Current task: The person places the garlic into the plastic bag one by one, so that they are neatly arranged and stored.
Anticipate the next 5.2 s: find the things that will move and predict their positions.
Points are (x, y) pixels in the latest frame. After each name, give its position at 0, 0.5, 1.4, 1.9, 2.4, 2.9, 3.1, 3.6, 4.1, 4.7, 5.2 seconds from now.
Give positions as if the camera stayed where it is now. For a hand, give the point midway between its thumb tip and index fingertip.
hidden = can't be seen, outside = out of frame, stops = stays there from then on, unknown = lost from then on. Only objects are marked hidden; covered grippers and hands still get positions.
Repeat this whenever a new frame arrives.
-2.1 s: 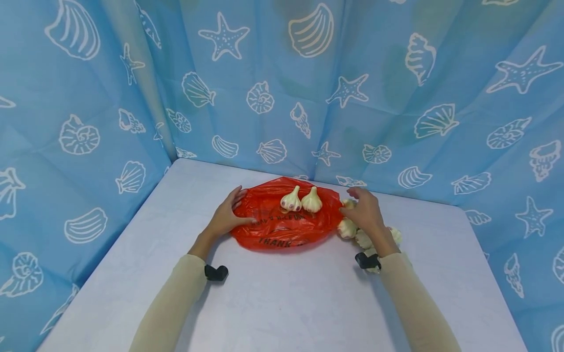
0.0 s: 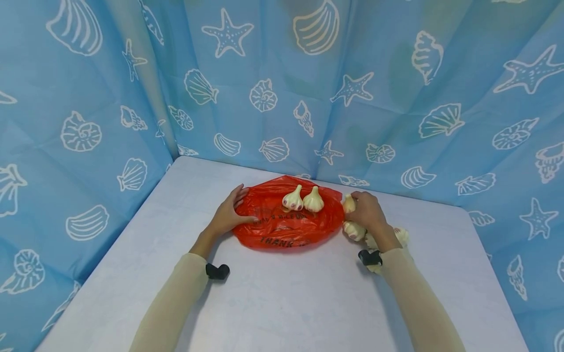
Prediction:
white garlic bulb: (349, 204) (352, 202) (349, 188) (335, 183) (317, 184) (299, 185) (291, 186) (277, 190) (272, 193) (272, 197) (274, 201)
right hand: (349, 205) (352, 201) (349, 187) (335, 183) (318, 183) (300, 186) (293, 186) (279, 189) (275, 193) (276, 197) (277, 199)

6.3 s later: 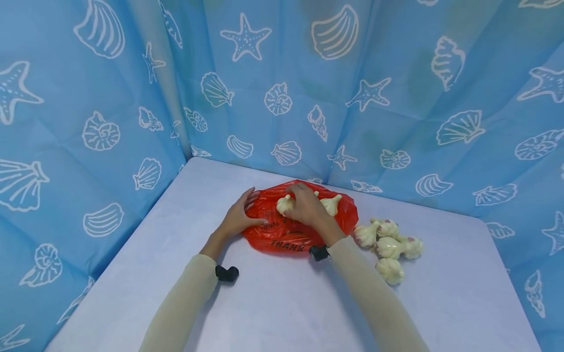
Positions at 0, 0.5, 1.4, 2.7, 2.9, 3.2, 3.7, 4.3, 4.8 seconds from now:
white garlic bulb: (387, 229) (387, 229) (387, 229) (384, 228) (384, 227) (384, 225) (386, 215) (383, 204) (379, 196)
right hand: (289, 201) (314, 188) (375, 199) (381, 224) (380, 225) (381, 226) (380, 214) (381, 204) (377, 195)

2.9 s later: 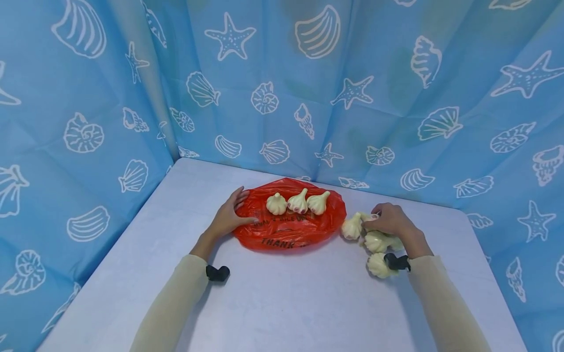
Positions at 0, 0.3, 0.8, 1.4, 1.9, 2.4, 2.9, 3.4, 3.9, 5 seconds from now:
white garlic bulb: (371, 221) (371, 219) (372, 209) (370, 199) (365, 191) (359, 189) (348, 182) (322, 176) (293, 179) (254, 196)
right hand: (368, 220) (369, 220) (367, 209) (368, 199) (363, 190) (358, 189) (348, 183) (322, 176) (295, 179) (258, 196)

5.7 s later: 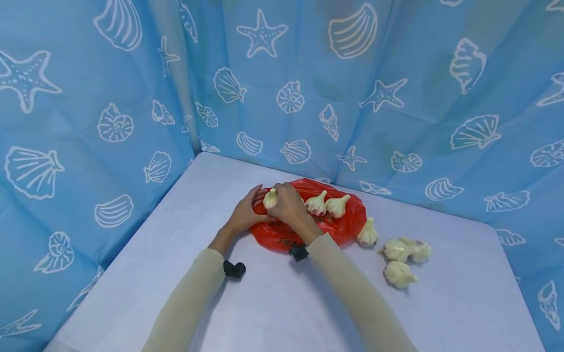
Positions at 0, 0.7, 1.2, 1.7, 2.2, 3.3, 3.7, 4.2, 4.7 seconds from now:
right hand: (276, 201) (275, 202) (275, 196) (287, 181) (330, 180) (369, 217) (368, 224) (366, 230) (367, 230)

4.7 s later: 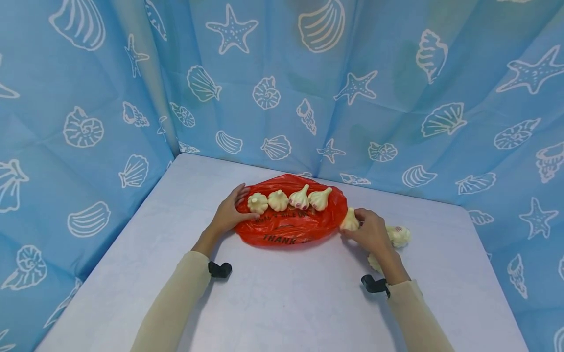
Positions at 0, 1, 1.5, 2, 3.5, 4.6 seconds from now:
white garlic bulb: (350, 222) (354, 214) (356, 201) (332, 198) (324, 219) (322, 220)
right hand: (350, 220) (355, 212) (356, 199) (332, 197) (325, 217) (325, 221)

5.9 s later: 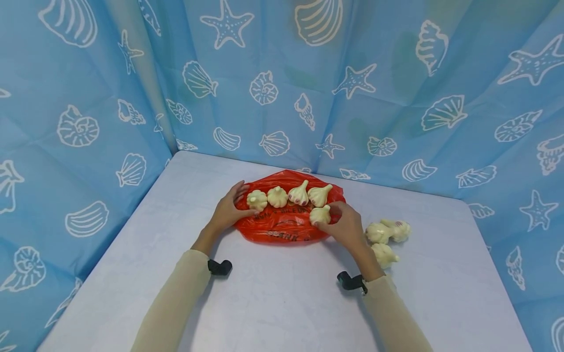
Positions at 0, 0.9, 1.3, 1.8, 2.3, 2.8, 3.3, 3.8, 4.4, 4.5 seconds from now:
white garlic bulb: (400, 232) (400, 232) (400, 232) (400, 232) (400, 232) (400, 232) (401, 223) (404, 215) (405, 224) (404, 223)
right hand: (325, 213) (368, 200) (387, 201) (397, 208) (396, 218) (395, 221) (397, 221) (398, 212) (400, 221) (400, 221)

